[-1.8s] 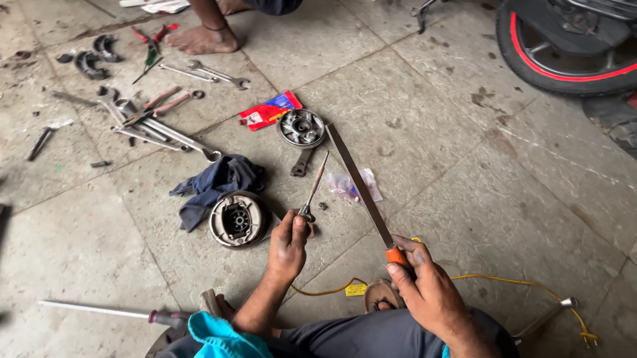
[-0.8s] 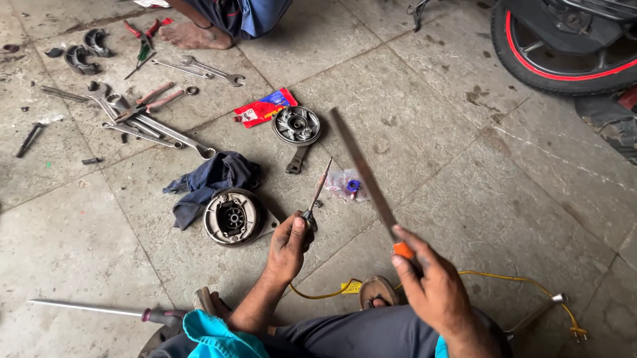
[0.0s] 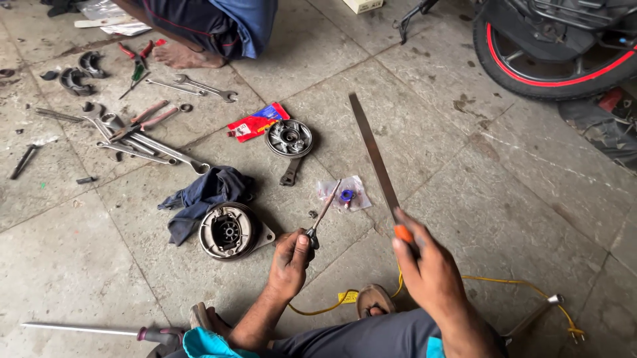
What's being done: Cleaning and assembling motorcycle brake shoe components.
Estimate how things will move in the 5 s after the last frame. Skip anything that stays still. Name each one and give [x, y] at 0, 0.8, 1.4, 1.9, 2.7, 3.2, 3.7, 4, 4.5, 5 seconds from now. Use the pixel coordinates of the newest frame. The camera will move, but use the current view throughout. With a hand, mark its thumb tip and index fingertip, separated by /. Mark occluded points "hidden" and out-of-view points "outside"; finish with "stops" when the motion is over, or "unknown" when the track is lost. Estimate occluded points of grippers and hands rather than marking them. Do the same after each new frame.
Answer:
flat metal file with orange-collared handle: [382, 175] [387, 181] [364, 224] [364, 192] [363, 201] [367, 190] [366, 188] [371, 197] [366, 190] [358, 187]
yellow corded soldering iron: [312, 234] [312, 238] [308, 233] [310, 233] [318, 235] [334, 246] [334, 245] [326, 239] stops
left hand: [306, 235]/[313, 251] [305, 239]/[315, 256] [299, 234]/[314, 251] [301, 234]/[314, 252] [321, 242]/[316, 240] [332, 250]/[333, 256] [328, 252]/[331, 249] [329, 253]/[322, 242] [325, 251]/[320, 241] [325, 250]/[322, 248]
right hand: [397, 241]/[401, 211] [400, 245]/[407, 216] [400, 295]/[396, 258] [388, 256]/[390, 223] [386, 234]/[397, 222] [394, 225]/[404, 213] [388, 222]/[398, 210] [394, 230]/[404, 218] [387, 220]/[397, 210] [379, 218]/[389, 209]

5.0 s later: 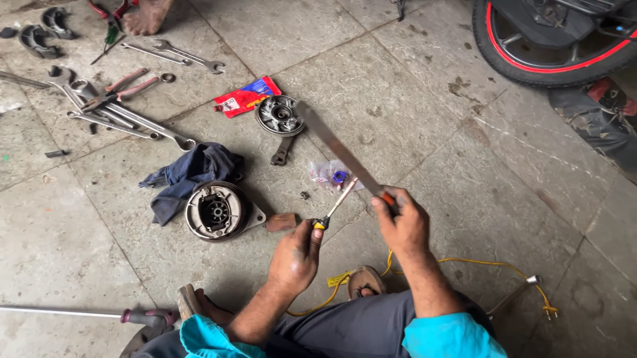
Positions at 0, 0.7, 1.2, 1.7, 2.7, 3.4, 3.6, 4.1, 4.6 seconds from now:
flat metal file with orange-collared handle: [355, 167] [357, 180] [361, 179] [355, 176] [353, 159] [370, 167] [363, 168] [346, 187] [354, 171]
yellow corded soldering iron: [323, 222] [302, 212] [308, 204] [323, 212] [319, 223] [327, 221] [320, 213] [310, 202] [323, 213]
left hand: [320, 231]/[317, 229] [299, 218]/[303, 221] [305, 209]/[308, 210] [319, 215]/[322, 221] [316, 227]/[319, 235] [323, 223]/[322, 229] [317, 215]/[316, 225] [306, 207]/[314, 215] [322, 217]/[324, 225]
right hand: [375, 200]/[386, 191] [385, 209]/[393, 198] [384, 205]/[393, 193] [376, 201]/[384, 193] [377, 195]/[386, 186] [385, 201]/[391, 197] [380, 200]/[389, 190] [364, 209]/[373, 200] [369, 199]/[377, 190]

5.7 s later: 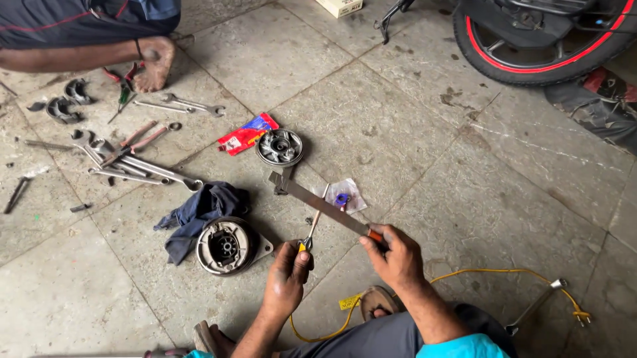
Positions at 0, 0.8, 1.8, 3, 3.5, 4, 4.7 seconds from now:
flat metal file with orange-collared handle: [335, 214] [331, 213] [364, 212] [356, 214] [349, 207] [340, 189] [336, 206]
yellow corded soldering iron: [307, 243] [304, 244] [294, 244] [294, 232] [309, 239] stops
left hand: [305, 251]/[308, 252] [302, 252]/[307, 252] [305, 250]/[283, 242] [294, 243]/[293, 237] [309, 249]/[303, 241] [319, 254]/[309, 248] [310, 250]/[309, 251]
right hand: [363, 238]/[372, 225] [360, 242]/[369, 232] [403, 251]/[407, 239] [389, 238]/[399, 225] [376, 232]/[385, 219] [368, 220]/[377, 209] [355, 229]/[364, 217]

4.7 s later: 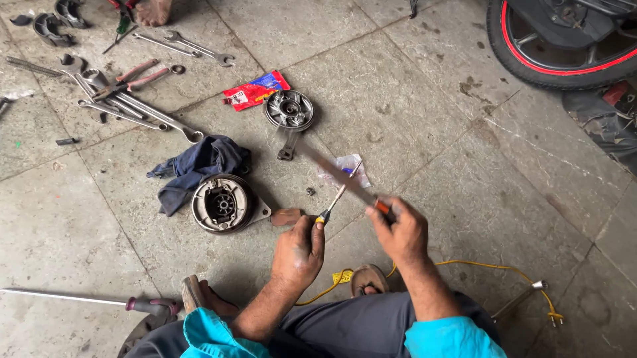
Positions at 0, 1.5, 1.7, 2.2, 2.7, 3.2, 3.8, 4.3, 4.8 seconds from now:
flat metal file with orange-collared handle: [350, 184] [375, 172] [387, 156] [373, 157] [366, 188] [375, 183] [390, 156] [365, 167] [384, 184]
yellow corded soldering iron: [323, 217] [330, 224] [333, 223] [333, 217] [309, 204] [312, 204] [320, 212] [322, 216] [309, 204]
left hand: [319, 225]/[318, 226] [331, 234]/[318, 219] [337, 237]/[324, 222] [334, 227]/[321, 216] [304, 210]/[310, 217] [307, 209]/[317, 217] [325, 220]/[315, 237] [325, 226]/[318, 224] [306, 215]/[306, 207]
right hand: [367, 211]/[377, 200] [394, 211]/[405, 203] [402, 195]/[412, 188] [387, 196]/[396, 188] [391, 220]/[401, 209] [401, 214]/[409, 204] [405, 193]/[415, 186] [380, 202]/[389, 195] [412, 218]/[418, 209]

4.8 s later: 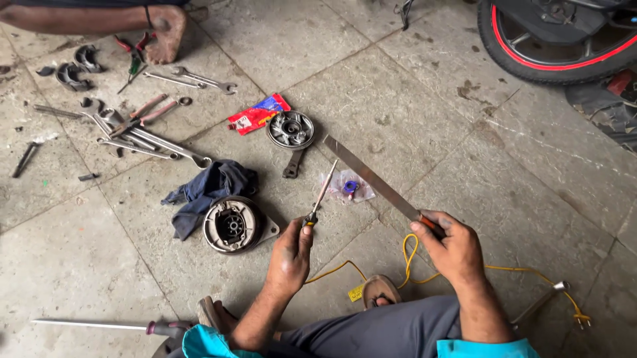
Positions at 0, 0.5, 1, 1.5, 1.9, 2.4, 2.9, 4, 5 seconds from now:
flat metal file with orange-collared handle: [385, 192] [370, 160] [369, 197] [372, 165] [362, 197] [375, 240] [305, 205] [264, 217] [241, 203]
yellow corded soldering iron: [312, 217] [332, 227] [302, 213] [305, 215] [306, 221] [278, 210] [325, 229] [443, 151] [459, 219]
left hand: [310, 228]/[310, 220] [335, 243]/[326, 234] [313, 227]/[297, 221] [313, 228]/[297, 214] [312, 231]/[302, 219] [288, 217]/[294, 215] [331, 239]/[337, 228] [284, 211]/[274, 200] [268, 218]/[239, 201]
right hand: [416, 223]/[422, 215] [388, 200]/[401, 193] [401, 233]/[404, 228] [391, 207]/[388, 208] [390, 233]/[392, 232] [369, 226]/[365, 226] [339, 247]/[335, 230] [426, 189]/[423, 187] [474, 236]/[480, 234]

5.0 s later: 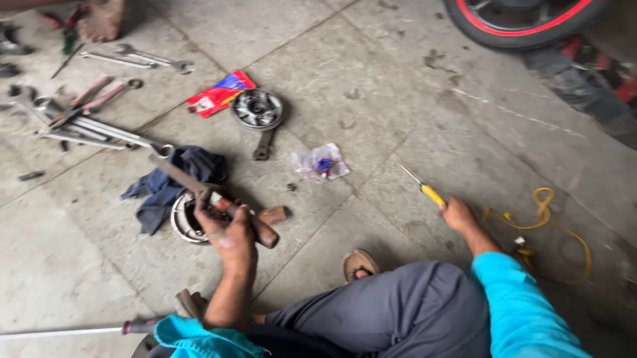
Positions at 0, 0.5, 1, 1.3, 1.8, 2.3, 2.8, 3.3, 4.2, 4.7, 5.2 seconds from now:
flat metal file with orange-collared handle: [209, 196] [249, 195] [334, 232] [249, 268] [79, 339] [82, 334] [79, 340] stops
round silver brake panel with lever arm: [258, 108] [258, 108] [258, 108] [258, 108] [258, 108] [258, 108] [258, 108] [258, 108] [254, 101] [231, 133] [243, 191]
left hand: [240, 208]/[207, 194] [279, 220]/[277, 194] [322, 253]/[328, 255] [285, 209]/[278, 202] [93, 356]/[102, 333] [123, 342]/[108, 329] [196, 326]/[177, 311] [220, 196]/[217, 188] [224, 166]/[227, 164] [252, 168]/[253, 163] [270, 188]/[291, 188]
right hand: [440, 204]/[445, 203] [431, 215]/[442, 214] [415, 186]/[413, 175] [369, 237]/[365, 222] [359, 239]/[359, 226] [362, 232]/[364, 224] [370, 235]/[370, 220] [345, 235]/[341, 233] [278, 120]/[284, 118] [315, 164]/[320, 136] [342, 242]/[335, 182]

